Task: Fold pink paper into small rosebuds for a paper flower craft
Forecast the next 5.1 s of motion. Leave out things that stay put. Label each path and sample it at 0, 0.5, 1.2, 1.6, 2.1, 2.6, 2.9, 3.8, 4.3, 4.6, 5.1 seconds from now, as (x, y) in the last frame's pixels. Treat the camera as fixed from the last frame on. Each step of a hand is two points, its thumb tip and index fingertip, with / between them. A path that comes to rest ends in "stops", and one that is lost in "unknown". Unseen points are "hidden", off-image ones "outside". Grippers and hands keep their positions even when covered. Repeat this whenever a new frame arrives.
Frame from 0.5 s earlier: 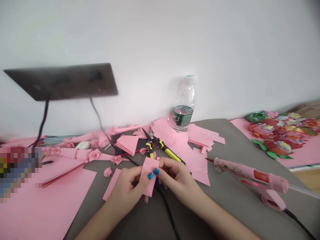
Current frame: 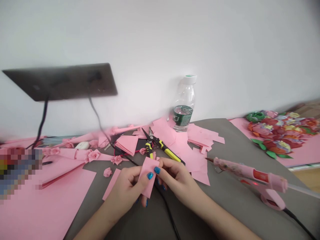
small pink paper square: (149, 177) (150, 178) (154, 172) (156, 167) (159, 176) (160, 178) (155, 167) (153, 162) (153, 163) (150, 158) (150, 160)
left hand: (154, 170)/(154, 187) (154, 171)/(153, 191) (148, 169)/(138, 191) (147, 169)/(143, 190) (149, 176)/(137, 191) (148, 179)/(135, 193) (145, 170)/(143, 186) (142, 162)/(140, 180) (138, 170)/(149, 165) (138, 173)/(150, 160) (139, 169)/(145, 168)
right hand: (152, 166)/(161, 181) (152, 169)/(156, 182) (157, 164)/(160, 177) (160, 160)/(165, 175) (152, 169)/(155, 170) (167, 151)/(161, 166) (155, 162)/(157, 171) (161, 155)/(162, 165) (168, 158)/(162, 161) (165, 162)/(159, 158) (160, 164)/(161, 169)

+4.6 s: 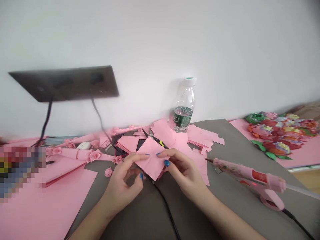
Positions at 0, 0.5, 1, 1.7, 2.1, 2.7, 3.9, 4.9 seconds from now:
small pink paper square: (151, 158) (151, 160) (153, 161) (153, 164) (152, 164) (151, 162) (155, 166) (152, 168)
left hand: (139, 173)/(151, 160) (140, 168)/(146, 168) (143, 169)/(151, 175) (147, 167)/(146, 163) (150, 170)/(149, 163) (148, 167)/(144, 163) (150, 175)/(158, 166) (150, 168)/(152, 172)
right hand: (166, 162)/(159, 158) (160, 164)/(161, 169) (160, 162)/(162, 164) (155, 166)/(156, 169) (154, 167)/(155, 171) (154, 166)/(153, 170) (157, 167)/(158, 173) (156, 164)/(159, 168)

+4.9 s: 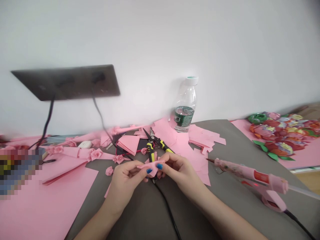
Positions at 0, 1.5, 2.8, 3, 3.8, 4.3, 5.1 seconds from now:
left hand: (150, 167)/(153, 172) (153, 168)/(158, 172) (157, 163)/(159, 164) (157, 163)/(160, 162) (156, 162)/(162, 157) (154, 159)/(157, 158) (154, 163)/(158, 153)
right hand: (157, 163)/(160, 168) (155, 166)/(159, 165) (158, 158)/(162, 158) (158, 158)/(161, 157) (160, 160)/(161, 163) (160, 161)/(159, 167) (160, 158)/(158, 158)

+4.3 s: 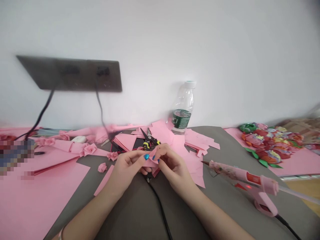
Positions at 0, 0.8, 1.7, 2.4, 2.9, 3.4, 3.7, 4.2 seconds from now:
left hand: (150, 156)/(153, 155) (150, 159)/(154, 150) (152, 162)/(153, 162) (150, 154)/(147, 156) (152, 158)/(150, 156) stops
right hand: (156, 157)/(155, 163) (157, 153)/(155, 155) (158, 153)/(155, 152) (150, 159)/(153, 161) (154, 156)/(155, 158) (155, 154)/(157, 157) (156, 154)/(158, 161) (155, 155)/(154, 157)

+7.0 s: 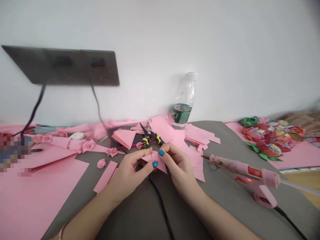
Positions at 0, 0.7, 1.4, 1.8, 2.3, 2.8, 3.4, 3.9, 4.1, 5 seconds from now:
small pink paper square: (155, 160) (155, 167) (153, 162) (149, 158) (150, 155) (152, 157) (152, 156) stops
left hand: (156, 160)/(156, 164) (152, 157)/(144, 171) (149, 152)/(144, 166) (146, 149)/(142, 162) (148, 149)/(150, 154) (154, 155)/(155, 157) (155, 157)/(154, 152) (154, 155)/(150, 153) (152, 154)/(149, 151) (150, 154)/(148, 152)
right hand: (159, 149)/(162, 159) (156, 152)/(161, 165) (160, 150)/(156, 154) (157, 156)/(149, 159) (155, 155)/(155, 163) (157, 150)/(159, 157) (156, 150)/(158, 154) (156, 151)/(157, 155) (156, 152)/(159, 153) (154, 152)/(154, 152)

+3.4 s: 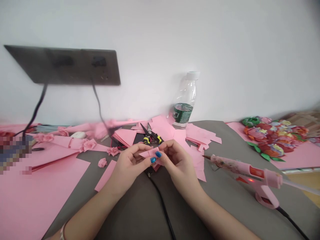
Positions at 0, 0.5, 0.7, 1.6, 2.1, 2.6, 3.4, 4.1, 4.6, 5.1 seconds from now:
left hand: (156, 157)/(154, 152) (155, 154)/(151, 152) (153, 153)/(149, 150) (151, 153)/(148, 151) (152, 154)/(150, 153) (153, 154)/(153, 153) (153, 152)/(151, 152) (156, 157)/(153, 156) (157, 156)/(154, 166) (157, 161)/(150, 165)
right hand: (157, 149)/(159, 153) (157, 150)/(158, 154) (157, 151)/(159, 152) (154, 152)/(155, 152) (155, 151)/(156, 153) (154, 151)/(156, 156) (154, 150)/(156, 157) (155, 151)/(158, 158) (156, 151)/(161, 160) (156, 152)/(162, 161)

